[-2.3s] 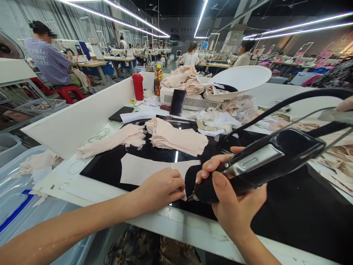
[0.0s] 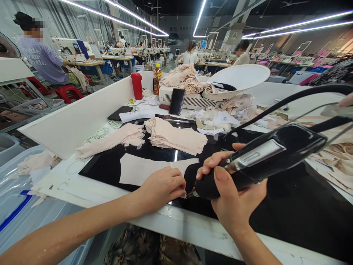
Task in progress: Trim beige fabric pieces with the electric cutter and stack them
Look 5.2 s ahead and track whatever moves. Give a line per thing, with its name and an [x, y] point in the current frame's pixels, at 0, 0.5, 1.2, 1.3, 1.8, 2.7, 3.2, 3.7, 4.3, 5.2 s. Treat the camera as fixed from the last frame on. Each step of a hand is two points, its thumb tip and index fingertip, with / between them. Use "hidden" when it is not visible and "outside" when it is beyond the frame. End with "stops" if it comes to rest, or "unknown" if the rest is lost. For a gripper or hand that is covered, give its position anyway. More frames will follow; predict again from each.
black electric cutter: [258, 160] [255, 161] [251, 157] [252, 157] [247, 156] [248, 159] [262, 141] [268, 138] [262, 137] [260, 137]
beige fabric piece: [154, 170] [155, 170] [154, 170] [154, 170] [155, 170] [155, 170] [156, 178] [152, 178] [150, 177] [148, 177]
left hand: [184, 193]/[182, 191] [184, 191]/[182, 191] [183, 191]/[182, 190] [183, 192]/[182, 190] [184, 192]/[182, 190] [184, 186]/[185, 190] [177, 208]/[179, 209] [191, 195]/[199, 182] [192, 193]/[197, 179] [190, 190]/[197, 178]
right hand: [213, 164]/[235, 147] [210, 165]/[234, 148] [209, 160]/[231, 147] [208, 161]/[232, 147] [204, 159]/[227, 151] [201, 163]/[225, 154] [222, 145]/[243, 141] [229, 138]/[243, 136] [224, 139]/[240, 138] [224, 138]/[241, 137]

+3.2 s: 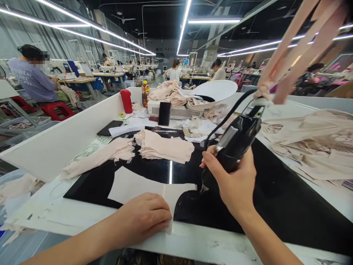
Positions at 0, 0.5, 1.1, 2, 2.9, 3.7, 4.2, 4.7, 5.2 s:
black electric cutter: [233, 147] [238, 144] [234, 144] [232, 144] [231, 147] [240, 152] [226, 149] [235, 150] [236, 151]
beige fabric piece: [148, 191] [144, 193] [142, 192] [140, 192] [141, 191] [144, 189] stops
left hand: [170, 222]/[173, 222] [185, 205]/[191, 191] [185, 204]/[189, 188] [183, 200]/[188, 187] [183, 199]/[189, 186] [180, 199]/[185, 193] stops
right hand: [202, 153]/[220, 148] [208, 146]/[220, 144] [205, 148]/[218, 146] [205, 147]/[218, 144] [205, 150]/[217, 145] [209, 153]/[225, 149] [197, 150]/[211, 145] [208, 150]/[221, 148] [207, 152]/[220, 148]

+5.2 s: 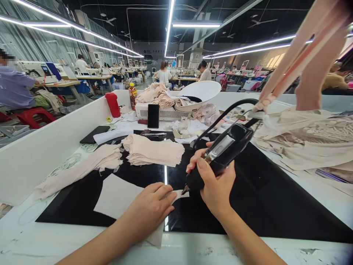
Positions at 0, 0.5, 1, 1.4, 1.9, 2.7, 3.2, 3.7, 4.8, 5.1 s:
black electric cutter: [222, 153] [222, 154] [226, 154] [223, 154] [233, 167] [237, 174] [233, 170] [238, 173] [221, 163] [215, 163]
beige fabric piece: [133, 199] [134, 199] [134, 199] [133, 199] [138, 197] [141, 198] [139, 197] [141, 198] [144, 202] [143, 201]
left hand: [173, 206]/[178, 197] [172, 205]/[178, 195] [173, 206]/[178, 196] [173, 206]/[175, 191] [161, 205]/[171, 201] [172, 226]/[173, 206] [171, 225]/[172, 209] [170, 224]/[172, 212] [175, 238]/[179, 215] [174, 239]/[179, 214]
right hand: [194, 156]/[207, 150] [192, 159]/[205, 151] [195, 158]/[209, 153] [195, 158]/[208, 154] [196, 169]/[214, 163] [199, 176]/[218, 168] [197, 173]/[213, 166] [198, 176]/[218, 166] [188, 168]/[204, 157] [186, 167]/[201, 157]

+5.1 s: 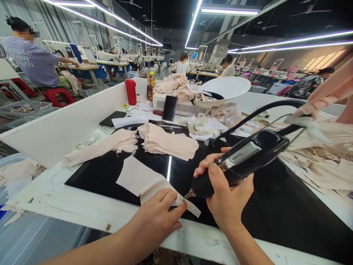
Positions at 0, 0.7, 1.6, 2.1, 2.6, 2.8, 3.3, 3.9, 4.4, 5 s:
black electric cutter: [242, 160] [237, 163] [250, 174] [247, 166] [238, 160] [229, 156] [225, 152] [244, 155] [261, 175] [248, 171]
left hand: [178, 224]/[187, 204] [173, 217]/[180, 202] [176, 236]/[180, 204] [179, 238]/[180, 204] [181, 238]/[181, 205] [181, 238]/[181, 205] [180, 237]/[181, 205] [157, 194]/[166, 196] [170, 187]/[169, 177] [170, 186]/[167, 185]
right hand: [207, 160]/[224, 153] [200, 162]/[219, 155] [204, 171]/[226, 162] [204, 163]/[225, 156] [199, 157]/[219, 151] [196, 155]/[214, 150] [193, 152]/[210, 148] [207, 155]/[226, 148] [214, 174]/[230, 161] [208, 172]/[223, 160]

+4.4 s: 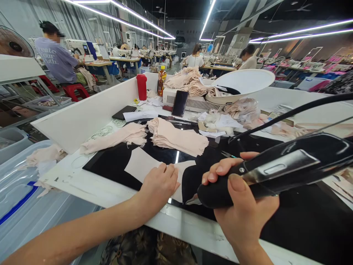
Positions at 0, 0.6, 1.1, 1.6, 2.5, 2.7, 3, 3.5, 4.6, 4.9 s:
black electric cutter: [279, 172] [263, 168] [267, 169] [268, 171] [258, 157] [255, 155] [254, 150] [257, 156] [272, 167] [272, 167]
beige fabric piece: [159, 172] [158, 172] [159, 173] [160, 171] [160, 170] [160, 170] [160, 170] [159, 182] [159, 189] [158, 189]
left hand: [176, 181]/[176, 171] [176, 179]/[173, 178] [181, 201]/[188, 199] [179, 205]/[186, 196] [179, 210]/[186, 197] [178, 209]/[186, 197] [179, 209]/[186, 196] [185, 235]/[191, 203] [182, 212]/[189, 201] [181, 214]/[189, 201]
right hand: [224, 168]/[243, 157] [217, 166]/[235, 155] [219, 168]/[237, 156] [221, 168]/[239, 156] [215, 153]/[235, 147] [216, 152]/[236, 146] [216, 147]/[237, 142] [216, 154]/[236, 147] [223, 166]/[239, 155] [223, 165]/[241, 155]

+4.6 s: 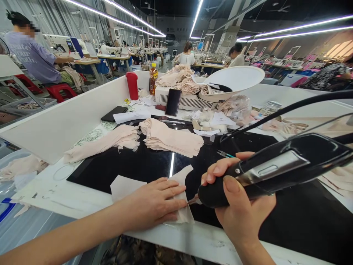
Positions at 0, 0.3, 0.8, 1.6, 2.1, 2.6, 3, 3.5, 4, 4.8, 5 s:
black electric cutter: [272, 171] [273, 171] [269, 164] [273, 166] [270, 167] [271, 169] [272, 167] [264, 162] [256, 157] [267, 167] [269, 166]
beige fabric piece: [154, 195] [154, 195] [155, 196] [170, 217] [166, 214] [164, 215] [165, 216] [166, 216] [167, 217] [164, 215] [163, 215]
left hand: [180, 218]/[187, 205] [179, 220]/[186, 206] [180, 227]/[186, 206] [180, 207]/[186, 204] [177, 195]/[182, 193] [179, 222]/[189, 202] [182, 226]/[190, 203] [185, 228]/[191, 204] [188, 237]/[191, 206] [179, 201]/[185, 195] [179, 207]/[186, 198]
right hand: [221, 171]/[236, 158] [221, 170]/[238, 158] [221, 161]/[240, 152] [226, 169]/[241, 155] [226, 171]/[240, 155] [224, 170]/[240, 155] [227, 168]/[243, 155] [220, 161]/[238, 151] [215, 157]/[233, 148] [221, 167]/[238, 155] [223, 168]/[238, 154]

